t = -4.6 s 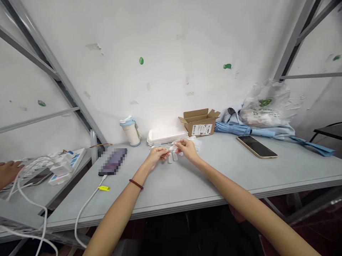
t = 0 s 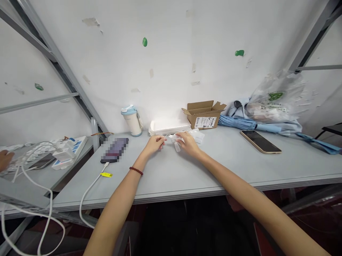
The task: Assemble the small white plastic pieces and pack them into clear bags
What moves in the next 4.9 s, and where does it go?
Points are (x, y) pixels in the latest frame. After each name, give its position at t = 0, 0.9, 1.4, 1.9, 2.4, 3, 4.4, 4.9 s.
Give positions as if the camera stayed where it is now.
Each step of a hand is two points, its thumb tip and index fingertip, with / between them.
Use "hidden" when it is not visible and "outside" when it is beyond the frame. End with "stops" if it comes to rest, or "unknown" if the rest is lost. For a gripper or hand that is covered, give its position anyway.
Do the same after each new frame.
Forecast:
small white plastic dropper bottle: (172, 139) (172, 139) (171, 140) (171, 140) (172, 142) (174, 141) (160, 143) (160, 143)
small white plastic dropper bottle: (177, 147) (177, 147) (177, 147) (177, 147) hidden hidden (174, 145) (176, 139)
left hand: (167, 139)/(167, 141) (166, 137)/(166, 139) (165, 137)/(165, 139) (167, 138)/(166, 140) (170, 140)/(169, 142) (176, 145)/(173, 143) (153, 146)/(151, 147) (160, 142)/(158, 143)
right hand: (178, 140)/(174, 136) (177, 141)/(173, 137) (176, 141)/(172, 138) (176, 143)/(173, 140) (177, 144)/(174, 144) (176, 142)/(173, 139) (177, 148)/(174, 144) (179, 137)/(176, 137)

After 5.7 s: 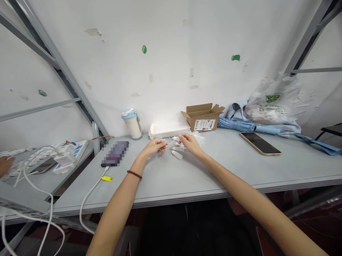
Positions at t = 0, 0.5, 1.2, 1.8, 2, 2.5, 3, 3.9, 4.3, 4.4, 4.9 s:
small white plastic dropper bottle: (176, 140) (175, 141) (174, 142) (173, 144) (173, 144) (173, 146) (174, 148) (174, 142) (172, 143) (165, 142) (159, 144)
left hand: (169, 142)/(167, 147) (168, 140)/(168, 144) (169, 144)/(168, 143) (169, 146)/(168, 145) (169, 146)/(168, 145) (169, 147)/(168, 146) (171, 150)/(169, 146) (171, 146)/(171, 143) (169, 142)/(167, 145) (164, 139)/(161, 142) (152, 141)/(154, 139)
right hand: (179, 135)/(178, 140) (178, 136)/(178, 140) (177, 137)/(177, 142) (175, 139)/(176, 144) (175, 140)/(176, 144) (175, 141)/(177, 146) (175, 143)/(179, 149) (177, 137)/(177, 142) (176, 141)/(176, 140) (176, 141)/(176, 139) (172, 159)/(172, 148)

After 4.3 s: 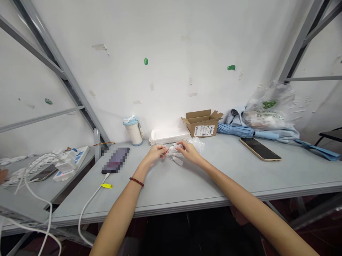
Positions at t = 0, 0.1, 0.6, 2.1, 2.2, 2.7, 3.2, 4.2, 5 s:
small white plastic dropper bottle: (172, 149) (166, 148) (160, 150) hidden hidden hidden hidden hidden hidden
small white plastic dropper bottle: (178, 161) (178, 161) (176, 158) (177, 148) (177, 148) (177, 147) (175, 149) (174, 151) (177, 148)
left hand: (169, 148)/(167, 152) (164, 145)/(162, 149) (153, 147)/(155, 145) (168, 150)/(168, 152) (168, 149)/(168, 151) (168, 149)/(168, 148) (170, 150)/(169, 149) (170, 153)/(172, 151) (166, 148)/(167, 145)
right hand: (176, 147)/(176, 146) (176, 147)/(176, 145) (173, 166)/(172, 154) (180, 151)/(176, 148) (180, 150)/(176, 147) (181, 149)/(177, 147) (179, 151)/(175, 149) (179, 152)/(175, 151) (178, 150)/(175, 148)

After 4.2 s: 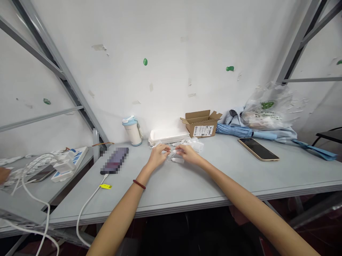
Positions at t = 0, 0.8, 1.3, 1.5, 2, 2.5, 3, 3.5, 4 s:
small white plastic dropper bottle: (174, 151) (176, 149) (174, 152) (172, 152) (160, 153) (160, 153) (160, 153) hidden hidden
small white plastic dropper bottle: (178, 160) (178, 160) (178, 160) (178, 160) (178, 160) (175, 160) (174, 160) (175, 148) (176, 147)
left hand: (169, 153)/(171, 151) (166, 148)/(166, 145) (172, 150)/(171, 154) (170, 150)/(169, 153) (153, 148)/(153, 152) (156, 147)/(156, 145) (154, 146)/(156, 139) (171, 150)/(169, 156) (169, 149)/(168, 151)
right hand: (178, 152)/(174, 151) (178, 150)/(175, 148) (178, 152)/(175, 150) (176, 153)/(173, 149) (174, 163)/(173, 155) (176, 163)/(175, 160) (176, 163)/(174, 160) (177, 151)/(174, 148) (179, 149)/(176, 147)

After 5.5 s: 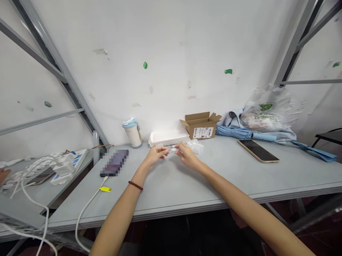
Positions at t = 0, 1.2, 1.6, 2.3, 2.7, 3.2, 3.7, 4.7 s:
small white plastic dropper bottle: (173, 150) (173, 156) (173, 156) (170, 149) (159, 148) stops
left hand: (170, 151)/(169, 153) (172, 156)/(171, 158) (172, 156)/(171, 158) (166, 147)/(165, 151) (150, 143)/(150, 146) (153, 144)/(154, 148) (155, 145)/(157, 145) (158, 146)/(160, 146)
right hand: (177, 152)/(174, 150) (178, 157)/(174, 156) (178, 157)/(174, 156) (176, 153)/(172, 149) (183, 153)/(178, 151) (184, 153)/(179, 153) (182, 156)/(180, 152) unknown

